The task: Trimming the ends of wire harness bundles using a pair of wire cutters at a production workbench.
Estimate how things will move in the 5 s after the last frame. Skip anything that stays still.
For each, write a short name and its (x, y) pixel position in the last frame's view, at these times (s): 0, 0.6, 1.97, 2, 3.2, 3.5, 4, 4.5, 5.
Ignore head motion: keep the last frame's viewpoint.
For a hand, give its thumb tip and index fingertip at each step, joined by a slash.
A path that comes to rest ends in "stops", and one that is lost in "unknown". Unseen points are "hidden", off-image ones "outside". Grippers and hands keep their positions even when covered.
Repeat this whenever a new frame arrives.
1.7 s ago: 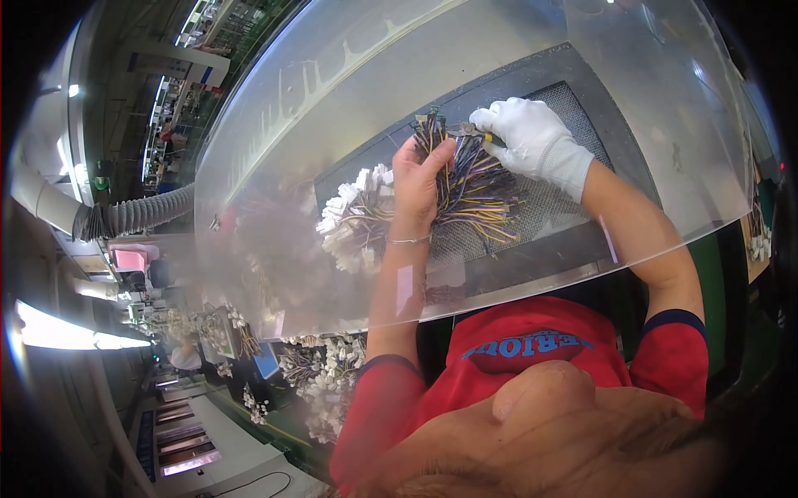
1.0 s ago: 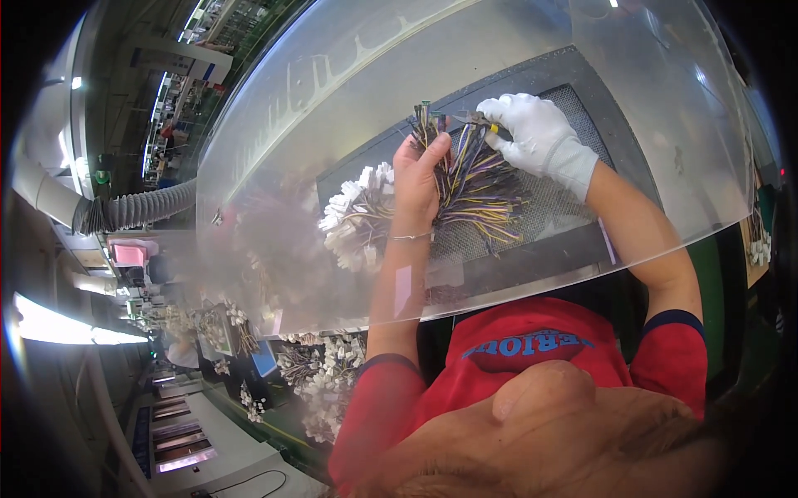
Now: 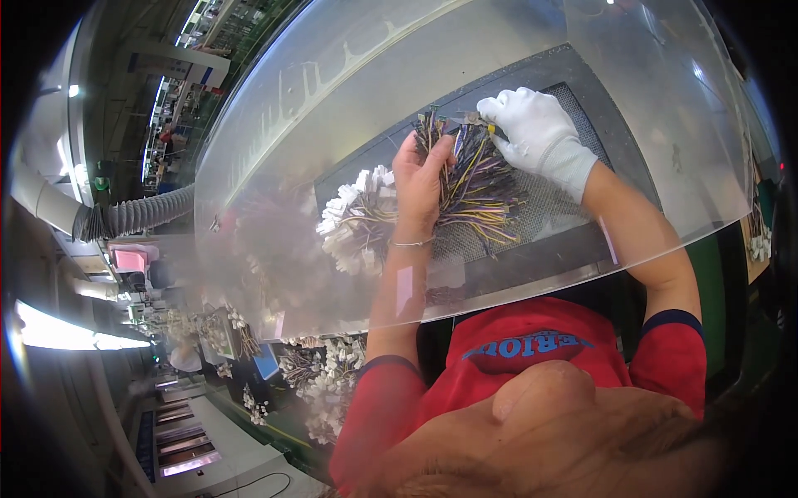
left hand: (449, 138)/(444, 133) (453, 139)/(450, 135) (442, 139)/(434, 128) (443, 139)/(435, 128) (447, 140)/(428, 127) (449, 141)/(432, 127) stops
right hand: (499, 134)/(493, 114) (497, 133)/(490, 117) (493, 133)/(483, 114) (493, 134)/(483, 115) (498, 134)/(488, 120) (498, 135)/(488, 121) (496, 125)/(490, 110) (491, 124)/(484, 102) (487, 119)/(484, 95)

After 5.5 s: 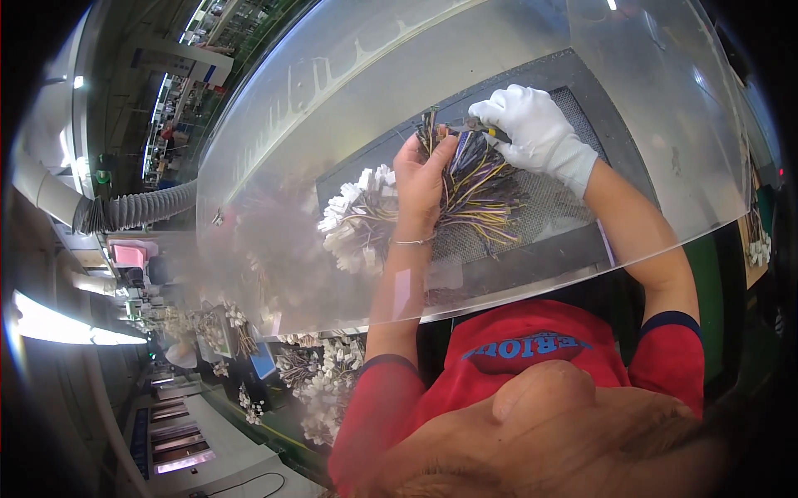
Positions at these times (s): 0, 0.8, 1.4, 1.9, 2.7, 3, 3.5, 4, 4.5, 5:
yellow-handled wire cutters: (484, 127) (484, 132) (489, 119) (486, 124) (481, 137) (481, 136) (480, 136) (481, 137) (481, 139) (493, 109)
right hand: (495, 134)/(482, 112) (504, 141)/(490, 123) (497, 128)/(490, 108) (493, 132)/(485, 110) (501, 144)/(487, 126) stops

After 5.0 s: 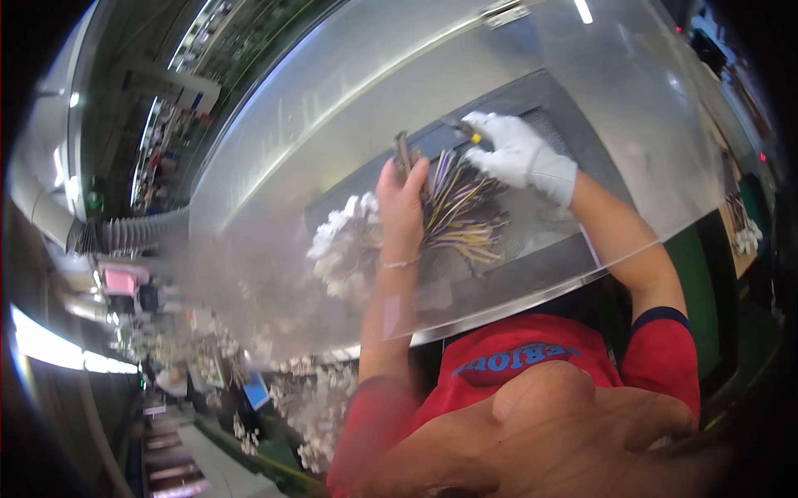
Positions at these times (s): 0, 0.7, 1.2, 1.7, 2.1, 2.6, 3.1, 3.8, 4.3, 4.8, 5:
yellow-handled wire cutters: (471, 133) (473, 135) (471, 100) (465, 122) (469, 139) (465, 152) (467, 153) (468, 139) (465, 152) stops
right hand: (473, 152)/(469, 129) (479, 184)/(465, 150) (470, 145)/(459, 122) (469, 135)/(461, 105) (476, 146)/(467, 127) (482, 157)/(466, 139) (487, 163)/(471, 144) (477, 148)/(468, 125) (481, 157)/(468, 138) stops

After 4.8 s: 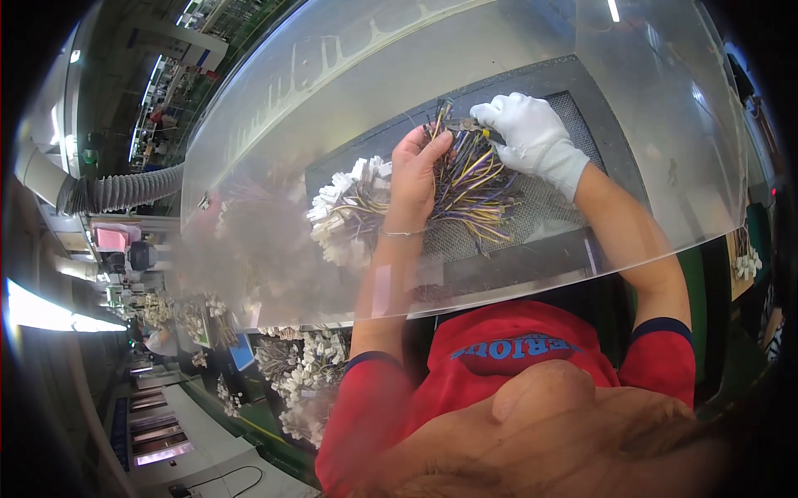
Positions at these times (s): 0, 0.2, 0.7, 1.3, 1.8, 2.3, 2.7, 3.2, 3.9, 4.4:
yellow-handled wire cutters: (478, 128) (477, 128) (477, 128) (478, 129) (479, 117) (476, 118) (478, 120) (483, 99) (480, 118) (476, 126)
right hand: (498, 135)/(487, 119) (496, 138)/(486, 120) (494, 141)/(481, 116) (494, 142)/(490, 125) (488, 127)/(484, 104) (487, 131)/(483, 109) (490, 136)/(484, 114) (473, 112)/(470, 98) (484, 128)/(483, 108) (485, 132)/(481, 112)

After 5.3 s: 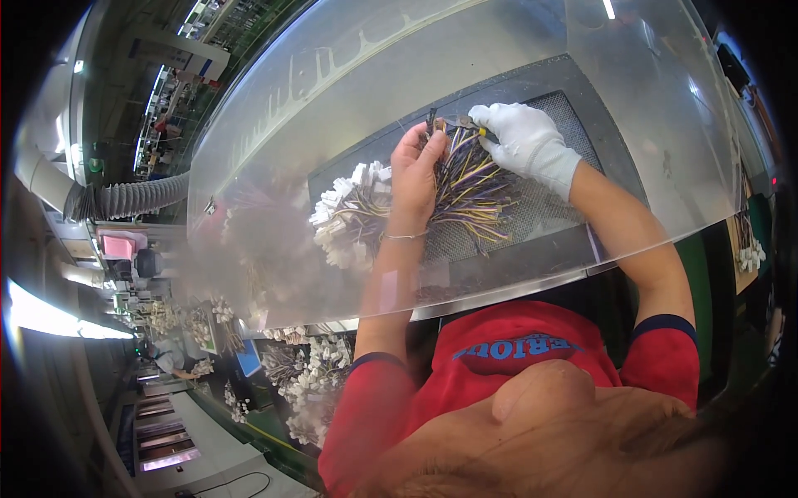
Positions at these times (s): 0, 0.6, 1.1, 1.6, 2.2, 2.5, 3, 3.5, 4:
yellow-handled wire cutters: (475, 127) (474, 129) (474, 128) (473, 128) (471, 124) (472, 125) (473, 125) (492, 108) (488, 112)
right hand: (487, 139)/(483, 121) (490, 133)/(485, 119) (490, 137)/(483, 116) (489, 141)/(485, 124) (488, 131)/(480, 114) (492, 131)/(484, 116) (495, 140)/(485, 119) (499, 125)/(488, 95) (494, 120)/(480, 92)

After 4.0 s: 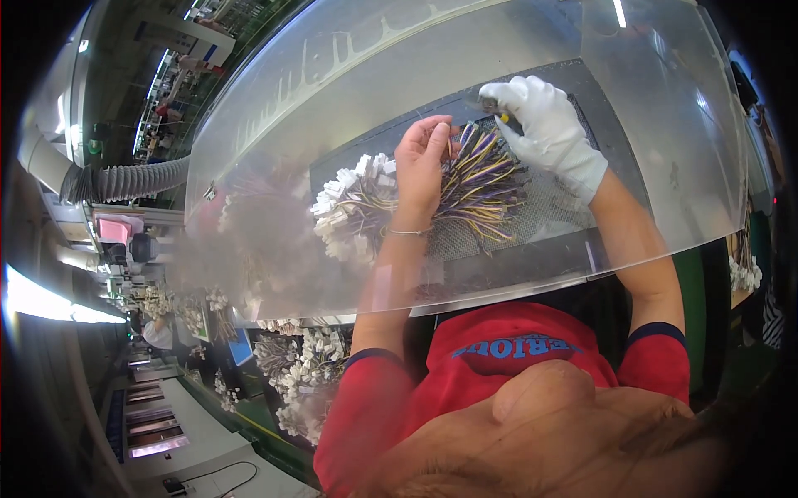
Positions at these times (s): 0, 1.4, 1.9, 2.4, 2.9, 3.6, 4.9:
yellow-handled wire cutters: (499, 111) (485, 134) (486, 133) (528, 81) hidden hidden hidden
wire harness bundle with white connectors: (425, 197) (427, 198) (426, 198) (425, 197) (395, 274) (290, 442) (321, 425)
left hand: (443, 125)/(448, 119) (458, 137)/(448, 117) (459, 138)/(450, 118) (433, 179)/(409, 140) (411, 282)/(393, 273) (299, 448)/(285, 439) (294, 294)/(292, 287)
right hand: (504, 119)/(492, 90) (502, 142)/(492, 122) (505, 147)/(493, 129) (524, 99)/(519, 75) (516, 118)/(504, 93) (516, 95)/(515, 71) (525, 119)/(515, 95)

